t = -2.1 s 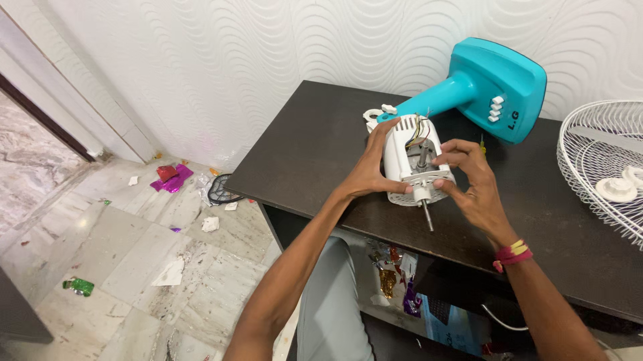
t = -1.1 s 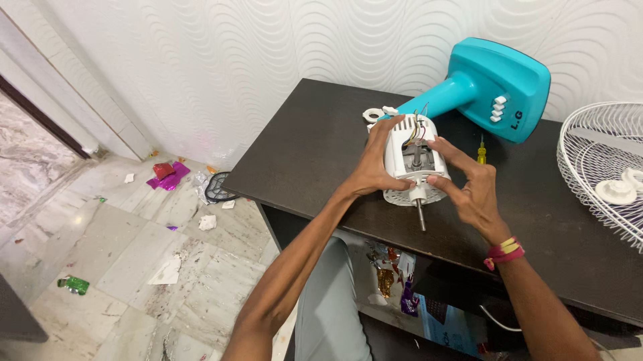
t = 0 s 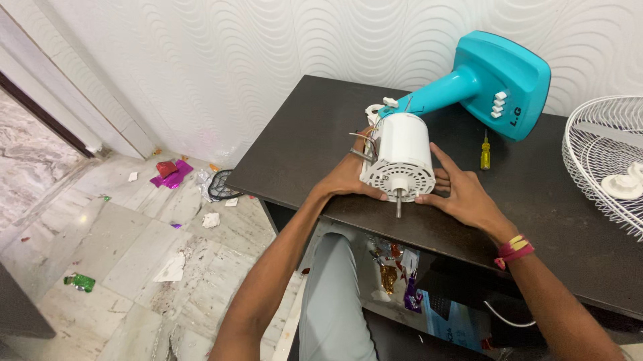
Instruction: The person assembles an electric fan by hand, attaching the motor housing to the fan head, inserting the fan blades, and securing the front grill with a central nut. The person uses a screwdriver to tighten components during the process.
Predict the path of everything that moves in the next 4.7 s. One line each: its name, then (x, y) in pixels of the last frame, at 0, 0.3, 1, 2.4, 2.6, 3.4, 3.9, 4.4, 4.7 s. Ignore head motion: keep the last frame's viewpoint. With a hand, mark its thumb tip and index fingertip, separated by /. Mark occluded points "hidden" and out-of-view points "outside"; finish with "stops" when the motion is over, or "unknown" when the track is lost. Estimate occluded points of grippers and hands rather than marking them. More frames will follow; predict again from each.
white fan motor housing: (401, 156) (402, 154) (444, 147) (393, 155) (385, 161) (373, 163) (379, 161) (400, 154) (407, 156)
teal fan base and stand: (483, 85) (483, 85) (483, 85) (483, 85) (483, 85) (481, 85) (562, 61) outside (627, 95)
left hand: (384, 199)/(371, 125) (386, 194)/(369, 125) (436, 192)/(418, 109) (383, 195)/(379, 120) (376, 201)/(366, 125) (362, 203)/(354, 130) (365, 195)/(366, 126) (380, 186)/(392, 120) (385, 184)/(402, 119)
right hand: (416, 201)/(432, 142) (424, 193)/(433, 149) (496, 151)/(437, 151) (411, 182)/(404, 169) (413, 188)/(407, 168) (424, 97)/(421, 98) (480, 90)/(488, 86) (566, 110)/(556, 107) (553, 109)/(544, 106)

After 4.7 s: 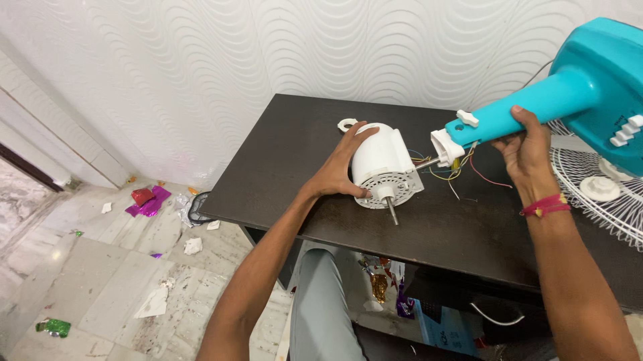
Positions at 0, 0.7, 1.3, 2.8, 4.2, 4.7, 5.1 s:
white fan motor housing: (384, 165) (382, 163) (378, 154) (365, 113) (365, 114) (368, 113) (372, 113)
teal fan base and stand: (585, 93) (568, 108) (536, 87) (521, 89) (513, 94) stops
white plastic ring nut: (348, 124) (348, 124) (348, 124) hidden hidden (320, 158) (317, 157)
left hand: (365, 195)/(375, 129) (365, 192)/(376, 126) (368, 184)/(366, 124) (349, 88)/(349, 100) (358, 130)/(364, 122) (329, 164)/(340, 155) (349, 147)/(339, 123)
right hand: (519, 109)/(511, 107) (480, 124)/(484, 123) (461, 106)/(464, 111) (439, 97)/(456, 106) (374, 141)/(388, 87) (374, 138)/(392, 86) (376, 138)/(396, 85)

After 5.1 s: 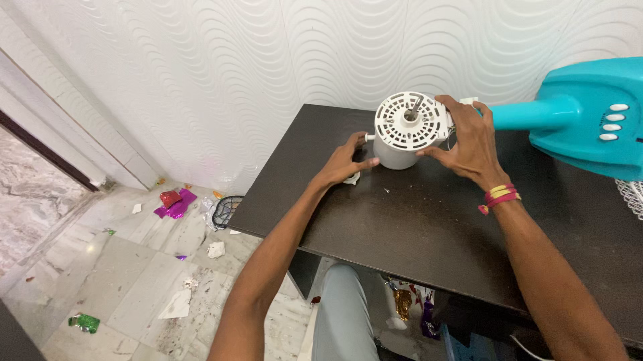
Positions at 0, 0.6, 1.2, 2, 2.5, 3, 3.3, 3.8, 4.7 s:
white fan motor housing: (407, 129) (416, 70) (399, 110) (406, 118) (407, 162) (404, 166) (410, 168) (421, 167) (420, 168)
teal fan base and stand: (577, 115) (574, 115) (568, 121) (591, 136) (595, 144) (600, 145) stops
small metal screw: (387, 191) (387, 191) (387, 191) (382, 203) hidden hidden hidden (419, 164) (444, 161)
left hand: (380, 163)/(369, 137) (382, 90)/(379, 69) (392, 135)/(373, 110) (363, 203)/(380, 200) (361, 195)/(369, 188) (370, 184)/(370, 183) (372, 180)/(370, 184) (403, 145)/(402, 140) (428, 144)/(421, 143)
right hand: (412, 157)/(437, 101) (418, 80)/(452, 43) (397, 124)/(430, 82) (404, 141)/(437, 97) (418, 192)/(445, 140) (419, 199)/(439, 152) (426, 197)/(447, 148) (434, 199)/(458, 141) (432, 199)/(456, 139)

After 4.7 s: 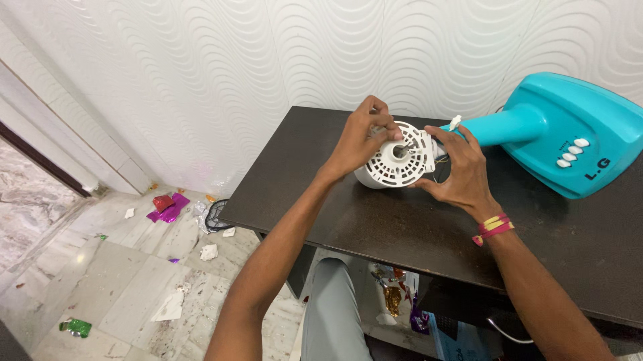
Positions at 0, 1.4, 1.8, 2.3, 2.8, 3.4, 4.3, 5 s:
yellow screwdriver: (467, 166) (467, 166) (467, 166) (483, 170) (429, 111) (413, 112) (403, 108) (401, 113)
left hand: (402, 134)/(397, 134) (405, 190)/(376, 134) (405, 189)/(372, 131) (405, 190)/(373, 133) stops
right hand: (408, 186)/(427, 129) (436, 173)/(458, 121) (504, 191)/(492, 163) (488, 170)/(483, 161) (461, 95)/(450, 93) (434, 98)/(425, 97) (414, 101)/(408, 62) (406, 103)/(414, 92)

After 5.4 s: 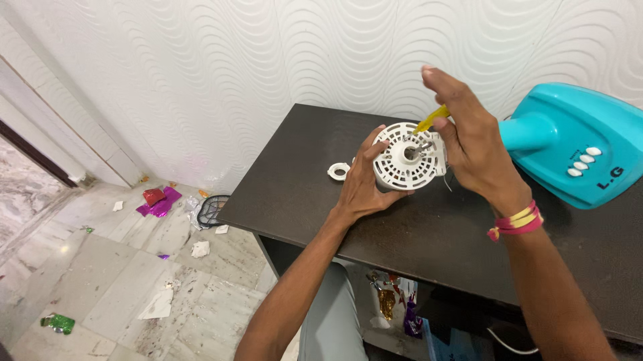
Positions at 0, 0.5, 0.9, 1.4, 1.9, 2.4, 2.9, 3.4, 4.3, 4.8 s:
white fan motor housing: (406, 157) (408, 156) (409, 161) (409, 157) (409, 159) (406, 157) (398, 154) (378, 148) (383, 145) (389, 144)
yellow screwdriver: (429, 120) (430, 117) (498, 112) (509, 216) (490, 211) stops
left hand: (413, 192)/(388, 139) (416, 193)/(391, 140) (415, 195)/(392, 146) (416, 192)/(391, 141) (416, 193)/(390, 142) (415, 190)/(389, 139) (405, 188)/(380, 137) (385, 175)/(359, 138) (394, 177)/(364, 127) (397, 171)/(368, 122)
right hand: (433, 112)/(427, 75) (411, 119)/(424, 96) (505, 98)/(514, 98) (493, 195)/(500, 180) (562, 197)/(572, 196) outside outside outside outside outside

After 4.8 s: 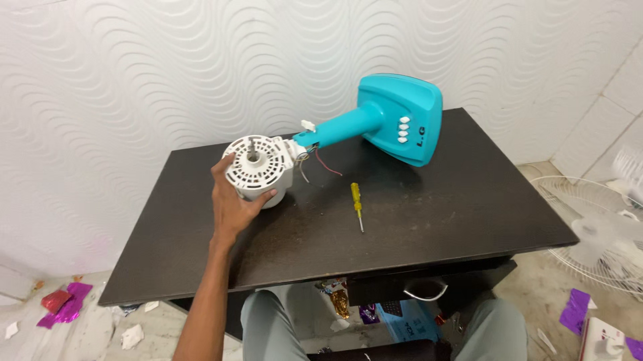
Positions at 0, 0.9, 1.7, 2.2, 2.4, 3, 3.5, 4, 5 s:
white fan motor housing: (259, 169) (251, 166) (249, 161) (240, 161) (240, 162) (247, 162) (246, 161) (227, 170) (227, 172)
teal fan base and stand: (387, 118) (367, 100) (377, 87) (381, 89) (380, 87) (370, 92) (362, 93) (322, 102) (321, 104)
white wire rear fan grill: (597, 256) (555, 155) (504, 163) stops
white wire front fan grill: (595, 231) (595, 231) (595, 231) outside outside outside (597, 90) (495, 143) (495, 155)
translucent white fan blade: (593, 231) (593, 231) (593, 231) (632, 232) (633, 225) (618, 169) (592, 77) (479, 144) (476, 153)
left hand: (276, 190)/(231, 156) (271, 175)/(223, 152) (267, 171)/(219, 150) (254, 173)/(208, 154) (254, 173)/(208, 154) (266, 173)/(218, 152) (267, 171)/(219, 147) (253, 184)/(199, 166) (254, 187)/(198, 168)
right hand: (573, 259)/(585, 243) (581, 248)/(575, 232) (630, 266)/outside (565, 286)/(573, 277) (571, 280)/(576, 271) (641, 252)/outside (622, 211)/(625, 202) (530, 212)/(522, 203) (507, 185)/(543, 159)

